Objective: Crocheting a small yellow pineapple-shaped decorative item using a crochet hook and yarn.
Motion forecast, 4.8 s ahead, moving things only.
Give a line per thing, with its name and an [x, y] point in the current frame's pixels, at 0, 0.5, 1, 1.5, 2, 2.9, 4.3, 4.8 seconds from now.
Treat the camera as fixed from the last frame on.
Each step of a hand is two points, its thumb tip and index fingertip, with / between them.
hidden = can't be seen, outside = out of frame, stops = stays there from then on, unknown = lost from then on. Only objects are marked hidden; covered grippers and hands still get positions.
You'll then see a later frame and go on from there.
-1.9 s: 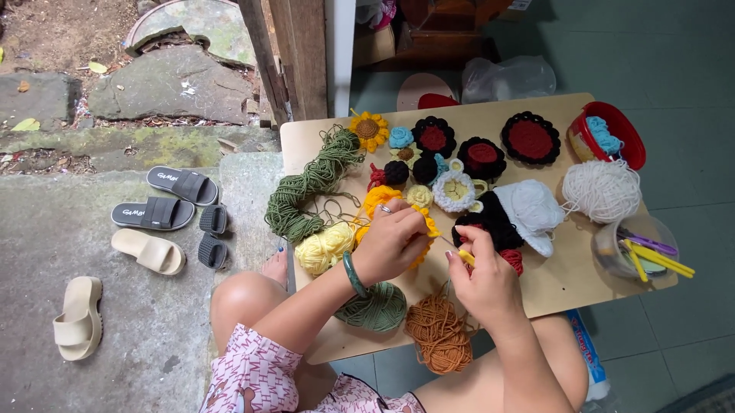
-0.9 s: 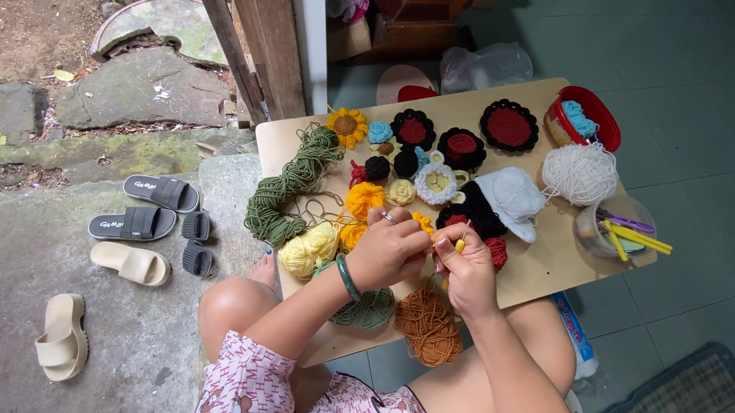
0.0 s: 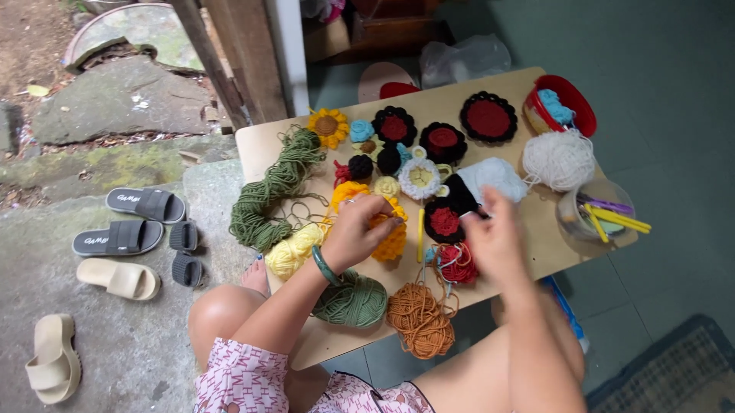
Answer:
purple thread snips: [610, 206] [596, 204] [636, 163] [436, 225] [433, 225] [529, 210] stops
left hand: [394, 222]/[390, 220] [405, 222]/[395, 225] [405, 221]/[394, 228] [403, 222]/[398, 226] [407, 228]/[401, 230] [401, 241]/[401, 218] [399, 254]/[396, 239] [393, 234]/[389, 232]
right hand: [468, 216]/[490, 191] [611, 207]/[603, 204] [638, 185]/[642, 174] [432, 229]/[439, 216] [432, 230]/[434, 224] [406, 244]/[409, 235] [401, 244]/[403, 237] [399, 246]/[404, 238]

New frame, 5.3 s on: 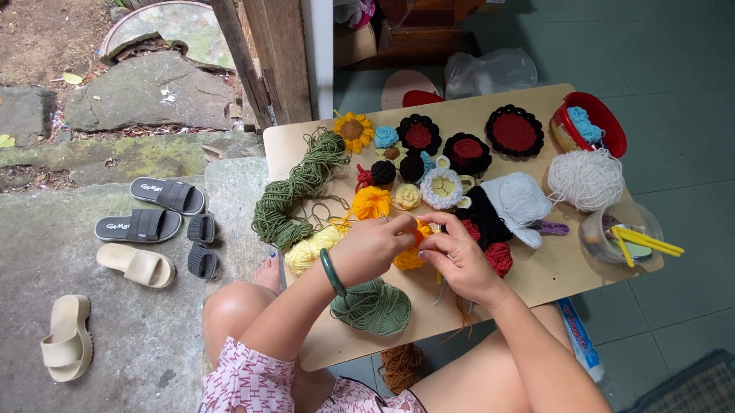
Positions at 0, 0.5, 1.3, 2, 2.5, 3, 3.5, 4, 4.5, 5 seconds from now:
yellow crocheted pineapple piece: [412, 245] [416, 246] [417, 264] [383, 192] [334, 161] [291, 152] [259, 148] [193, 141] [194, 142] [200, 145]
left hand: [402, 244]/[407, 246] [417, 265]/[423, 238] [416, 262]/[420, 250] [366, 188]/[367, 199] [300, 167]/[301, 168] [251, 165]/[253, 166] [218, 160]/[222, 163] [147, 161]/[155, 164] [150, 160]/[157, 162] [153, 161]/[161, 163]
right hand: [418, 253]/[417, 251] [422, 245]/[421, 250] [434, 258]/[434, 254] [460, 384]/[444, 379] [405, 356]/[397, 352] [399, 394]/[393, 371] [398, 278]/[395, 282] [368, 201]/[365, 203] [374, 197]/[369, 194] [369, 218]/[367, 216]

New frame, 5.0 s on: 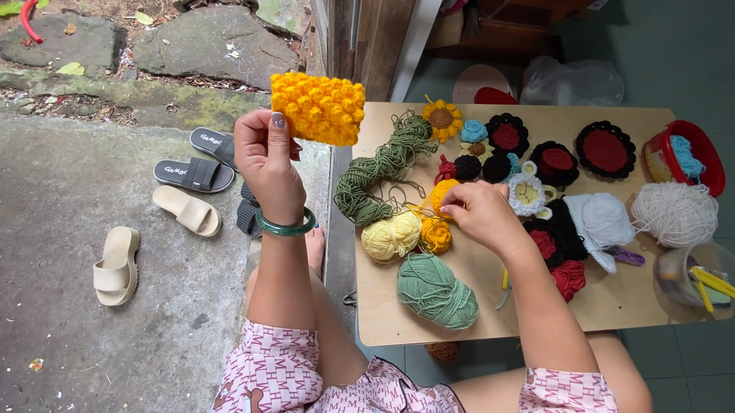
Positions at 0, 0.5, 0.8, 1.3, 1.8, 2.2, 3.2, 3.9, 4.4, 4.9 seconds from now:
yellow crocheted pineapple piece: [318, 108] [326, 110] [331, 110] [345, 111] [352, 114] [353, 114] [421, 155] [484, 210] stops
loose olive-green yarn skein: [378, 168] [378, 168] [378, 168] [379, 169] [384, 169] [385, 170] [379, 208] [398, 167] [392, 162] [391, 162]
left hand: [275, 115]/[278, 119] [284, 116]/[288, 120] [290, 116]/[293, 119] [305, 114]/[307, 118] [313, 116]/[314, 120] [315, 118]/[315, 125] [399, 148]/[398, 152] [482, 217]/[487, 205] [491, 208]/[495, 214] [481, 213]/[483, 219]
right hand: [443, 210]/[440, 207] [442, 222]/[442, 219] [441, 236]/[441, 229] [455, 221]/[452, 219] [528, 182]/[534, 162] [587, 160]/[595, 137] outside [524, 235]/[518, 210] [444, 272]/[465, 223] [438, 273]/[456, 224]

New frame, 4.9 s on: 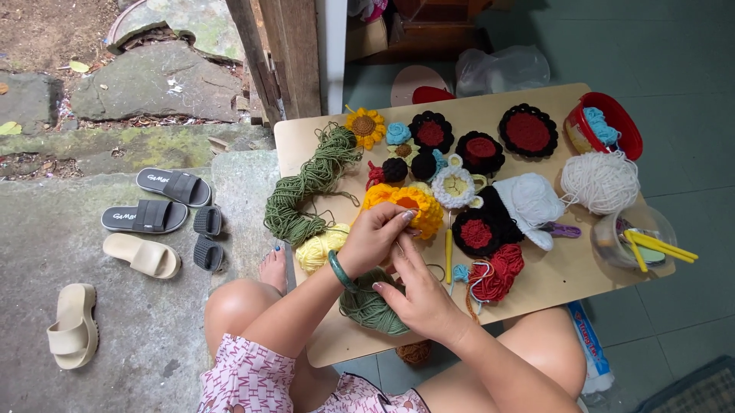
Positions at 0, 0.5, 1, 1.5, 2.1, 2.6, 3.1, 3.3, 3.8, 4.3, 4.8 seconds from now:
yellow crocheted pineapple piece: [416, 211] [405, 216] [402, 224] [406, 227] [408, 240] [411, 239] [412, 243] [409, 246] [404, 244] [405, 254] [406, 255]
yellow-handled crochet hook: [448, 250] [449, 237] [443, 238] [471, 239] [432, 255] [442, 266] [438, 253] [434, 251] [439, 266] [433, 262] [432, 261]
left hand: [411, 214]/[416, 219] [389, 196]/[398, 206] [397, 210]/[405, 212] [406, 231]/[407, 218] [409, 239]/[414, 230] [412, 245]/[414, 234] [418, 237]/[422, 231] [417, 230]/[417, 230] [388, 199]/[397, 201] [404, 225]/[424, 223] [407, 235]/[428, 217]
right hand: [376, 282]/[388, 229] [434, 251]/[454, 233] [447, 250]/[455, 233] [474, 237]/[465, 231] [431, 263]/[424, 226] [432, 263]/[425, 232] [437, 256]/[430, 232] [434, 258]/[430, 236] [429, 263]/[425, 233] [426, 265]/[423, 239] [425, 265]/[424, 240]

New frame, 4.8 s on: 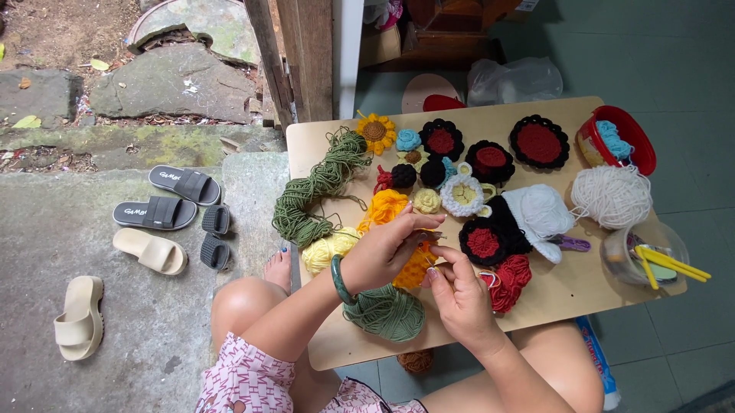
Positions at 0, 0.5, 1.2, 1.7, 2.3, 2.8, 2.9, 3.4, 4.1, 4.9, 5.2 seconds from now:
yellow-handled crochet hook: [440, 270] [441, 269] [443, 268] [444, 272] [446, 276] [452, 282] [452, 283] [452, 290] [448, 282] [441, 274] [438, 271]
left hand: [416, 242]/[437, 224] [417, 241]/[439, 223] [407, 245]/[432, 245] [431, 271]/[434, 256] [433, 271]/[430, 255] [422, 259]/[427, 252] [418, 258]/[425, 253] [414, 267]/[420, 260] [416, 253]/[429, 233] [417, 247]/[420, 253] [415, 246]/[420, 249]
right hand: [433, 273]/[432, 248] [433, 273]/[434, 249] [435, 272]/[431, 250] [443, 277]/[435, 254] [446, 280]/[446, 258] [441, 283]/[443, 253] [439, 284]/[439, 254] [441, 291]/[431, 261] [443, 285]/[431, 261] [438, 280]/[430, 256] [436, 276]/[430, 256]

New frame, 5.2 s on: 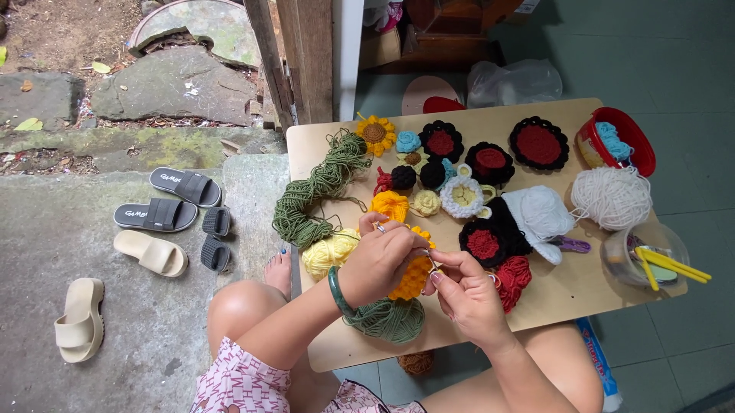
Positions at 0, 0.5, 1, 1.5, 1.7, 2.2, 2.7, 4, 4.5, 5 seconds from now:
yellow crocheted pineapple piece: [411, 268] [407, 269] [407, 269] [408, 272] [409, 272] [410, 273] [413, 274] [423, 249] [413, 261] [409, 262]
yellow-handled crochet hook: [439, 272] [443, 276] [443, 280] [442, 285] [443, 287] [443, 286] [443, 285] [447, 268] [447, 270] [455, 268]
left hand: [416, 247]/[420, 251] [417, 245]/[415, 246] [406, 240]/[413, 238] [411, 254]/[401, 252] [416, 256]/[413, 253] [389, 264]/[415, 262] [407, 264]/[422, 258] [434, 258]/[440, 245] [418, 256]/[430, 246] [417, 253]/[429, 252]
right hand: [437, 277]/[431, 257] [441, 283]/[432, 261] [442, 287]/[434, 265] [441, 292]/[432, 269] [441, 293]/[432, 271] [440, 294]/[432, 272] [440, 294]/[432, 272] [449, 277]/[448, 260] [446, 277]/[446, 266] [453, 275]/[451, 264]

